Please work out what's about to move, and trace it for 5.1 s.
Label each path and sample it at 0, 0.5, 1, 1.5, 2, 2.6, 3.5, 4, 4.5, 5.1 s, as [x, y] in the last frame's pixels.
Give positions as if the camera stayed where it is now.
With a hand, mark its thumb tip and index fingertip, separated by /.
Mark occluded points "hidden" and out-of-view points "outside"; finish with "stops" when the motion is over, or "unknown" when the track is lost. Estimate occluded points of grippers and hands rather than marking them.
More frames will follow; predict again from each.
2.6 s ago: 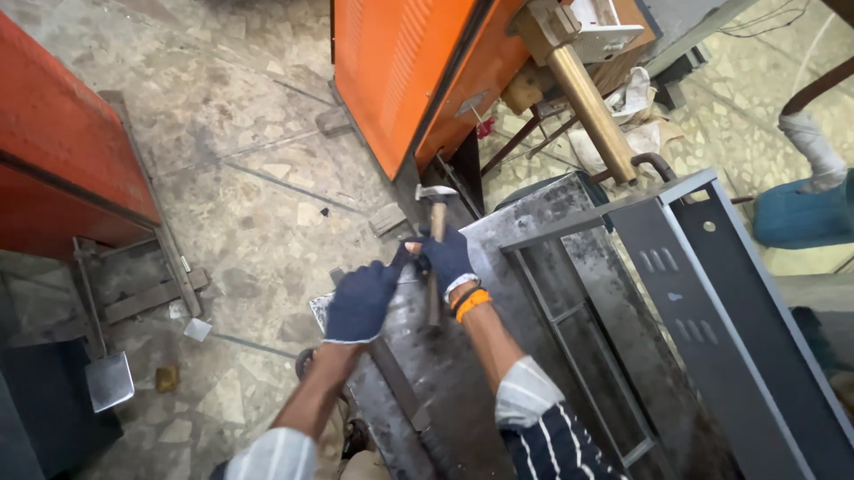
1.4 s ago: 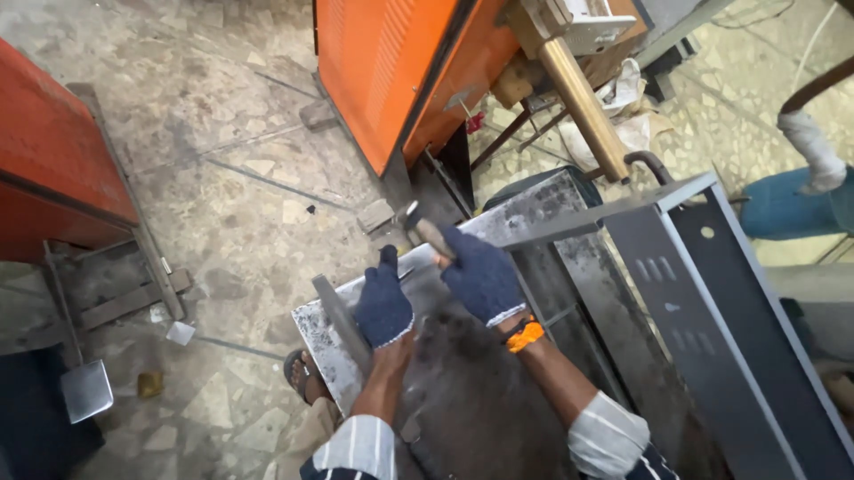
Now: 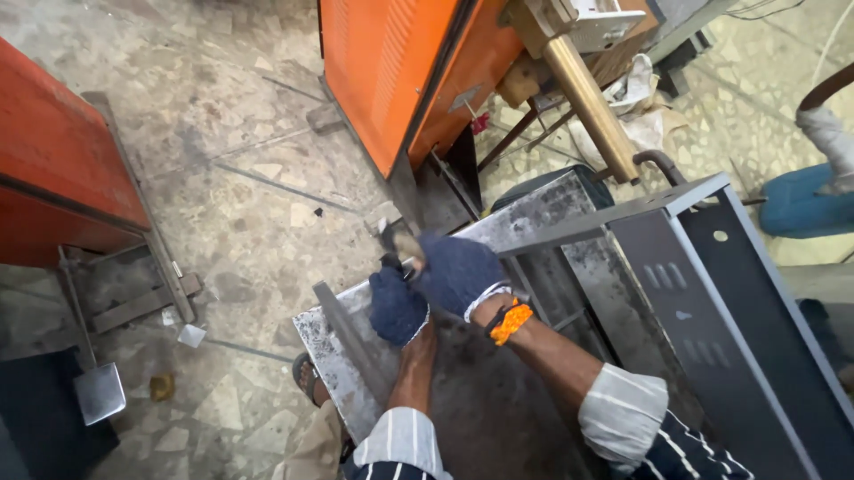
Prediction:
hammer with wooden handle: [412, 253] [406, 244] [428, 209] [430, 234] [431, 254] [427, 253] [423, 247] [469, 320] hidden hidden
small flat metal strip: hidden hidden [422, 270] [408, 270] [408, 265] [413, 264] [413, 264] [403, 252] [365, 302] [327, 335]
left hand: [409, 268]/[396, 265] [411, 266]/[398, 260] [410, 266]/[400, 270] [396, 270]/[399, 274] [393, 271]/[397, 267] [411, 269]/[400, 266] [416, 268]/[405, 265] [402, 264]/[391, 266] [397, 305]/[396, 308] [365, 365]/[373, 345]
right hand: [418, 262]/[410, 238] [409, 263]/[401, 240] [424, 236]/[420, 212] [438, 247]/[439, 227] [439, 258]/[429, 231] [431, 255]/[434, 242] [431, 260]/[428, 250] [476, 350]/[474, 309] [444, 300]/[421, 270] [418, 326]/[407, 313]

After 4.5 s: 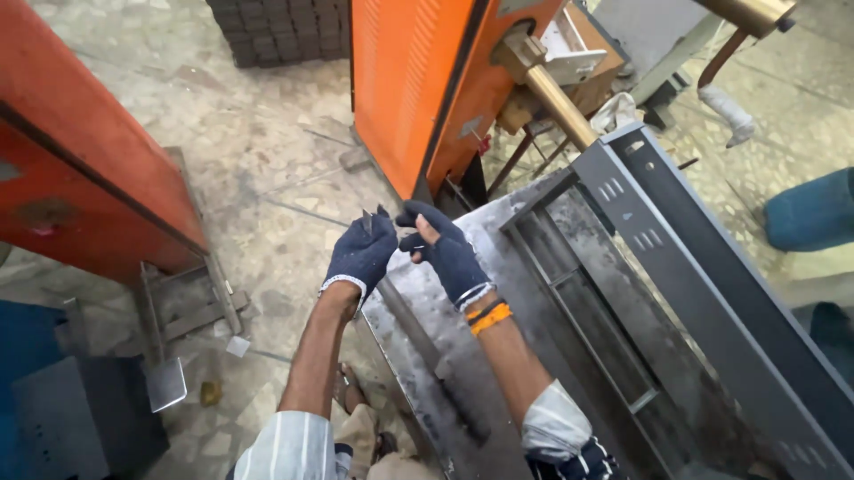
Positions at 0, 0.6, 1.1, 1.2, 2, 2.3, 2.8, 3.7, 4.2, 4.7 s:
small flat metal strip: [367, 223] [339, 227] [276, 260] [287, 271] [160, 380] [91, 439] outside outside hidden hidden
left hand: [389, 220]/[390, 232] [365, 251]/[371, 238] [298, 256]/[305, 264] [302, 266]/[301, 277] [222, 357]/[261, 380] [116, 426]/[154, 442] outside outside outside outside
right hand: [422, 218]/[408, 207] [400, 219]/[393, 214] [386, 224]/[389, 196] [338, 299]/[335, 276] outside outside outside outside outside [236, 478]/[214, 470]

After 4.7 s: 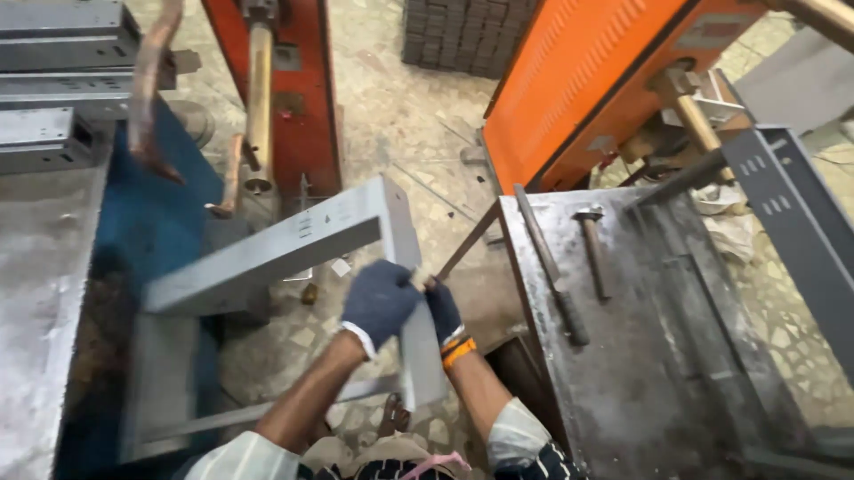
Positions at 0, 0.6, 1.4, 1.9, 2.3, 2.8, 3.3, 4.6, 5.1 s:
small flat metal strip: hidden [399, 324] [157, 286] [170, 261] [180, 242] [192, 219] [156, 219] [167, 214] [157, 217]
light grey sheet-metal frame: [300, 300] [414, 328] [232, 374] [207, 319] [192, 294] [125, 280] [59, 274] [58, 279] [39, 278]
left hand: [415, 291]/[403, 288] [392, 332]/[399, 340] [185, 290]/[184, 269] [223, 257]/[205, 214] [245, 249]/[223, 219] [185, 233]/[187, 219] [151, 231]/[145, 218] [163, 224]/[161, 220] [154, 227]/[156, 203]
right hand: [423, 280]/[405, 273] [408, 295]/[392, 279] [285, 339]/[290, 309] [288, 267]/[291, 265] [230, 312]/[272, 213] [229, 298]/[256, 209] [229, 298]/[255, 209] stops

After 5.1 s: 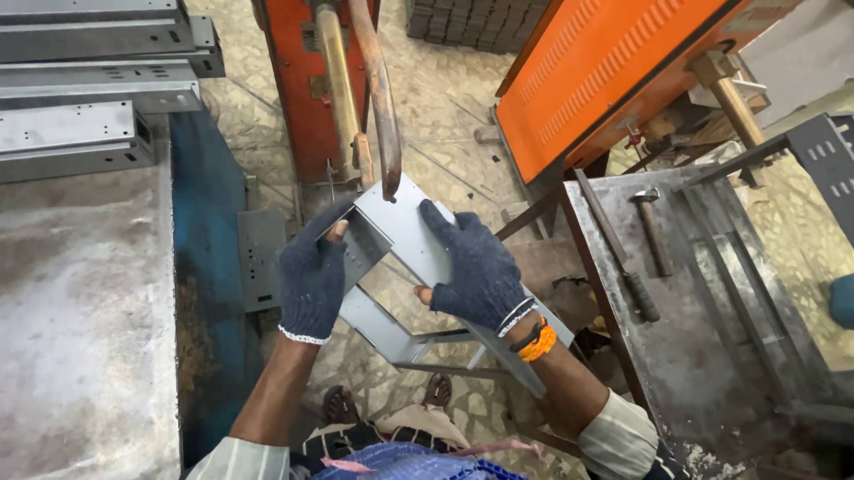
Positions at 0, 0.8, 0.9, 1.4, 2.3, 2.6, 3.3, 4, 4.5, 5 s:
left hand: [344, 224]/[344, 200] [340, 221]/[343, 202] [338, 225]/[344, 206] [340, 220]/[346, 210] [342, 218]/[333, 201] [347, 218]/[347, 195] [339, 223]/[355, 194] [345, 221]/[346, 199] [350, 210]/[352, 188] [352, 216]/[362, 189]

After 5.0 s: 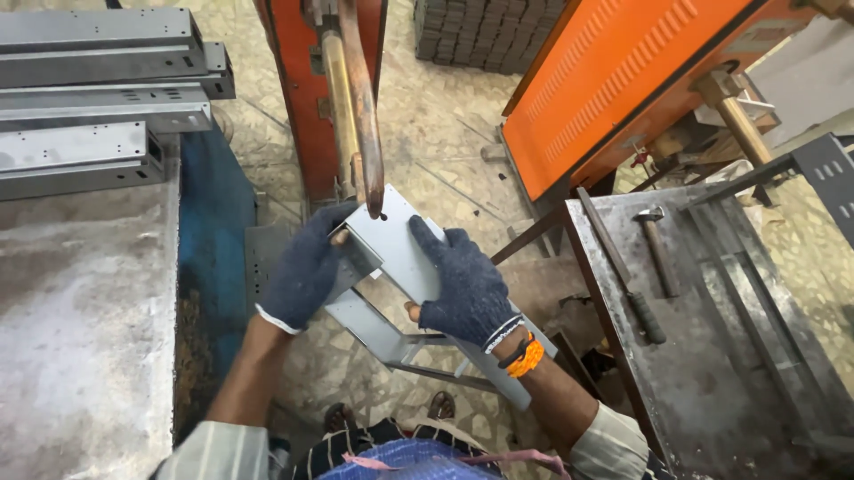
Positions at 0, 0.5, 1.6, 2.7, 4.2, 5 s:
left hand: [345, 231]/[355, 205] [332, 238]/[344, 217] [340, 232]/[339, 199] [386, 247]/[338, 210] [377, 240]/[349, 211] [381, 239]/[350, 211]

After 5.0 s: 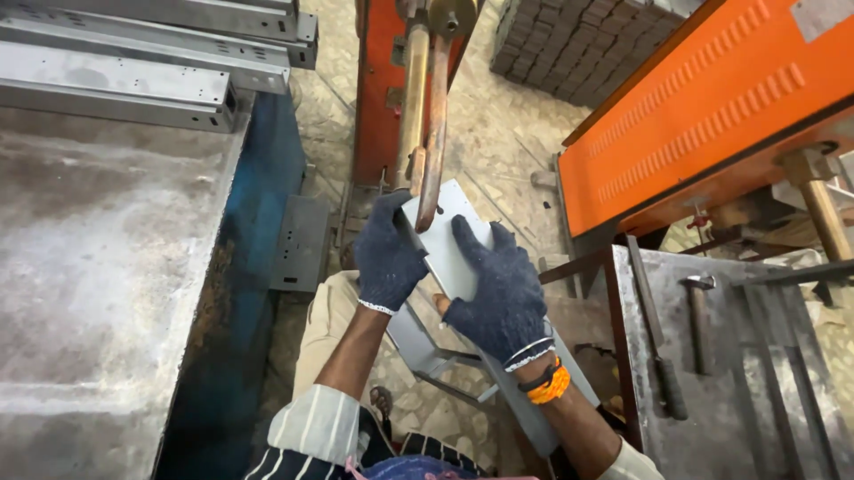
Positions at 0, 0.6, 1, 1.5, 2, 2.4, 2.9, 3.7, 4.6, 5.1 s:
light grey sheet-metal frame: [464, 301] [462, 297] [463, 304] [451, 279] [459, 274] [487, 279] [504, 268] [495, 282] [458, 348] [453, 381]
left hand: [427, 234]/[406, 198] [421, 244]/[408, 200] [425, 251]/[402, 209] [426, 215]/[391, 178] [422, 224]/[390, 178] [438, 253]/[403, 194] [441, 258]/[397, 216] [444, 259]/[410, 202] [391, 292]/[396, 238] [352, 297]/[361, 282]
right hand: [436, 303]/[458, 218] [440, 300]/[460, 219] [439, 304]/[459, 226] [422, 277]/[448, 197] [426, 276]/[450, 195] [456, 281]/[469, 202] [476, 280]/[461, 207] [470, 291]/[468, 215] [423, 343]/[460, 263] [403, 375]/[431, 292]

